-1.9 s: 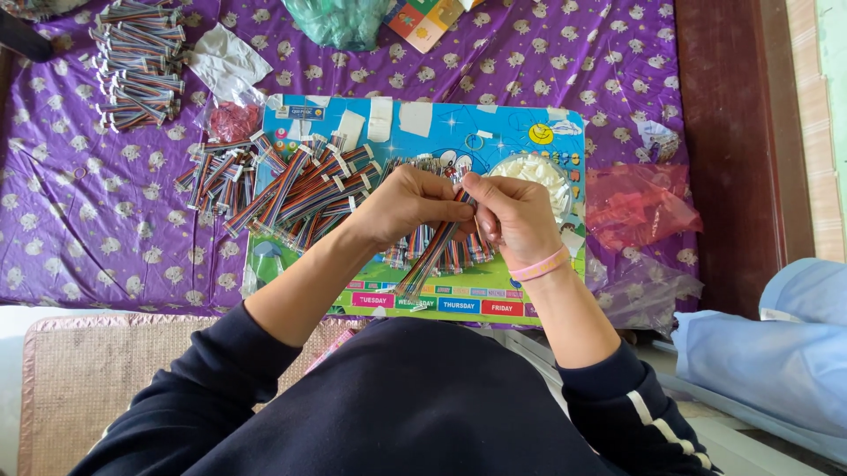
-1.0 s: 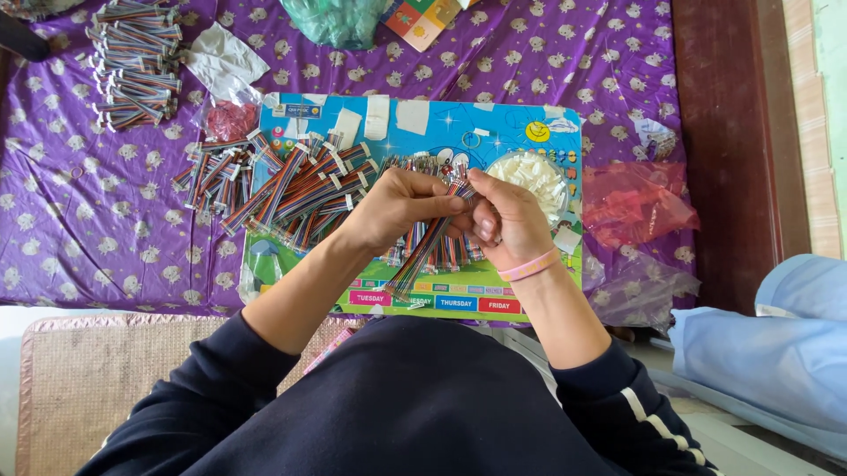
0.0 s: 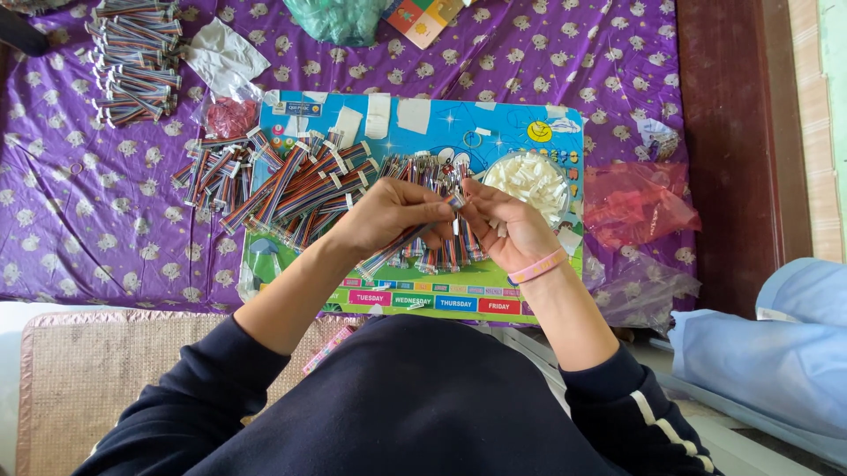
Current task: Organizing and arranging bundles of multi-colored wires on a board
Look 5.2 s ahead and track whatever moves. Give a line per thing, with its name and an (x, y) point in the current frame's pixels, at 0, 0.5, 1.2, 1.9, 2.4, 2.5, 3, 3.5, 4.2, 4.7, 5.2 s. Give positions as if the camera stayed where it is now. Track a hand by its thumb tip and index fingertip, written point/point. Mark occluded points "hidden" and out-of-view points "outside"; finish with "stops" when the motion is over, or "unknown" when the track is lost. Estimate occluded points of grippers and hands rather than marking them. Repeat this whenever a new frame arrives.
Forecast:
multi-colored wire strip: (409, 237) (413, 245) (390, 243) (390, 239) (391, 235) (391, 234) (390, 234) (389, 235) (399, 221) (290, 176) hidden
small white plastic connector: hidden (460, 210) (463, 221) (468, 221) (468, 222) (468, 221) (462, 220) (460, 223) (466, 208) (334, 139) hidden
left hand: (453, 209)/(456, 218) (455, 223)/(458, 229) (445, 237)/(449, 243) (451, 238)/(454, 241) (452, 237)/(452, 240) (451, 236)/(452, 239) (451, 233)/(452, 236) (442, 231)/(448, 246) (458, 214)/(444, 229) (330, 152)/(325, 149) (435, 232)/(433, 229)
right hand: (476, 199)/(466, 182) (472, 203)/(463, 197) (471, 222)/(462, 211) (475, 224)/(464, 209) (477, 225)/(466, 208) (474, 222)/(465, 207) (467, 222)/(461, 212) (460, 230)/(460, 220) (463, 215)/(466, 206) (483, 218)/(493, 248) (465, 245)/(474, 261)

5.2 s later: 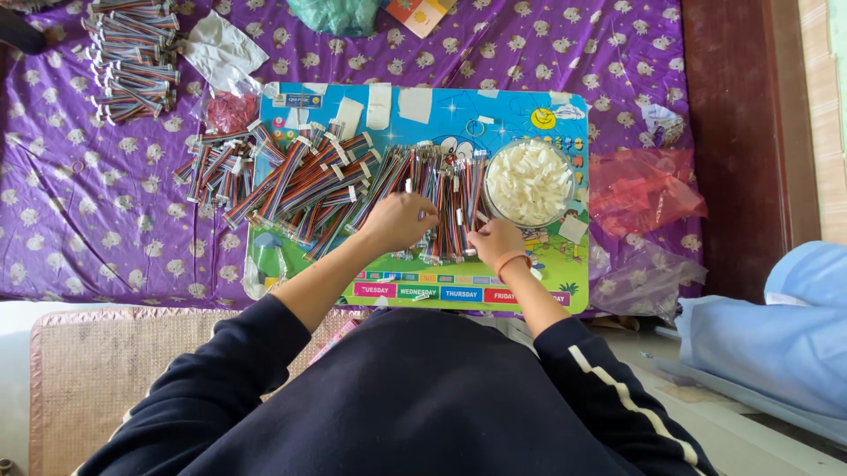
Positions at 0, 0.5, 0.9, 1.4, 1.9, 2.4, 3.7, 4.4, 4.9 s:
multi-colored wire strip: (471, 205) (476, 162) (479, 148) (455, 168) (442, 222) (438, 218) (415, 229) (401, 221) (401, 217)
left hand: (439, 221)/(437, 219) (465, 189)/(470, 196) (476, 201)/(487, 213) (468, 160)/(476, 170) (485, 176)/(485, 184) (477, 180)/(478, 189) (469, 224)/(470, 231) (461, 215)/(462, 221) (462, 215)/(463, 219)
right hand: (469, 235)/(479, 251) (478, 195)/(462, 215) (471, 212)/(473, 222) (460, 230)/(468, 242) (485, 158)/(479, 174) (494, 150)/(479, 169) (474, 210)/(468, 203) (485, 207)/(474, 193) (487, 206)/(477, 191)

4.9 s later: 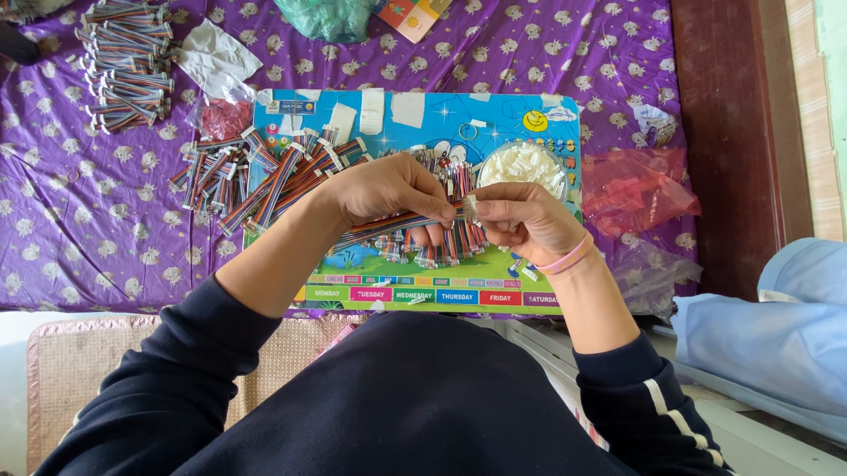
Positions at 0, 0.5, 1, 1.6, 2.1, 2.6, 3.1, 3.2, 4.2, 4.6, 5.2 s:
multi-colored wire strip: (393, 223) (391, 223) (391, 225) (390, 237) (389, 229) (398, 218) (286, 180) (280, 178) hidden hidden hidden
multi-colored wire strip: hidden hidden hidden hidden hidden hidden hidden (458, 214) (467, 135) (448, 142) (436, 154)
small white plastic connector: (470, 208) (466, 209) (463, 213) (459, 216) (457, 216) (459, 203) (322, 138) (311, 142) hidden hidden hidden
left hand: (453, 220)/(454, 223) (450, 222)/(451, 225) (449, 224)/(451, 229) (453, 228)/(454, 235) (448, 225)/(450, 237) (447, 212)/(437, 225) (350, 171)/(341, 155) (388, 198)/(386, 184) (474, 198)/(481, 220) (469, 163)/(481, 179) (429, 98)/(443, 106)
right hand: (479, 210)/(469, 195) (472, 213)/(464, 203) (465, 218)/(460, 206) (457, 221)/(457, 214) (452, 222)/(456, 215) (459, 210)/(458, 203) (463, 232)/(483, 257) (451, 253)/(473, 274) (466, 209)/(463, 226) (465, 213)/(469, 229) (449, 221)/(466, 253)

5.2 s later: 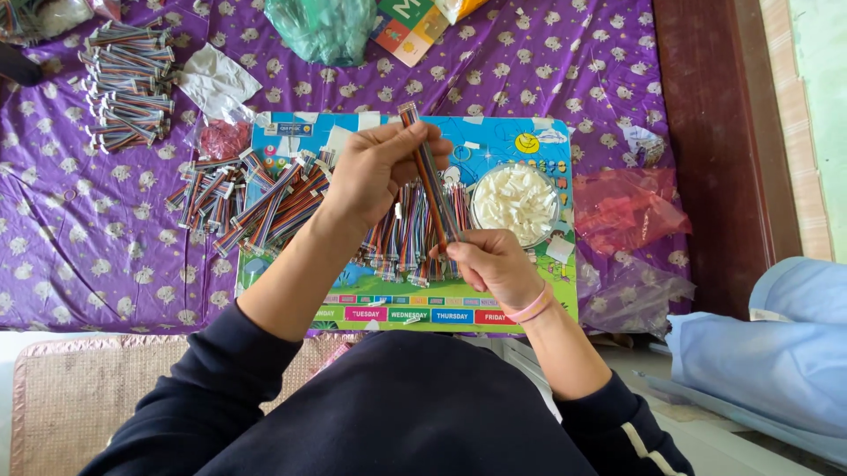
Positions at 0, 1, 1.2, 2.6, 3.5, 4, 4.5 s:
multi-colored wire strip: (430, 177) (433, 257) (431, 258) (421, 259) (436, 244) (422, 246) (415, 257)
left hand: (423, 125)/(436, 132) (463, 228)/(460, 234) (469, 231)/(464, 237) (463, 231)/(463, 240) (463, 213)/(464, 222) (460, 220)/(466, 223) (448, 245)/(458, 245)
right hand: (443, 243)/(460, 275) (468, 185)/(478, 225) (463, 187)/(470, 220) (469, 188)/(488, 250) (476, 215)/(466, 187) (474, 224)/(466, 209) (461, 244)/(451, 229)

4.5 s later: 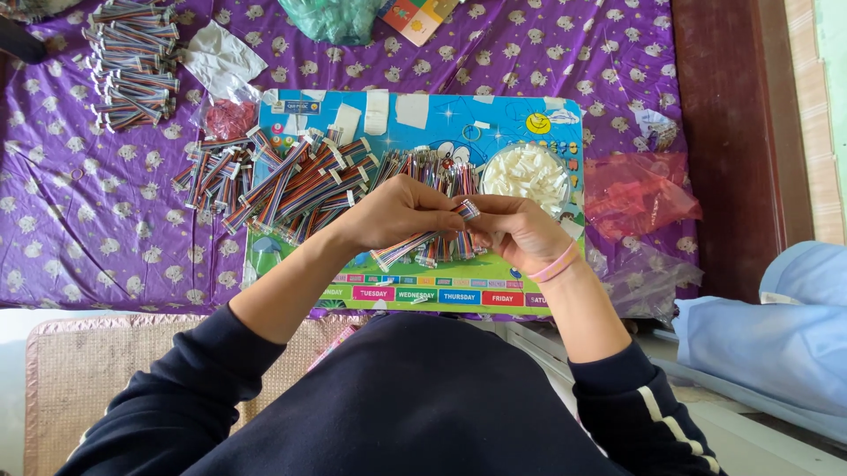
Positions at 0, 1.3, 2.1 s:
multi-colored wire strip: (423, 234) (396, 242) (390, 237)
left hand: (459, 220)/(468, 220) (448, 240)/(453, 242) (450, 235)/(443, 249)

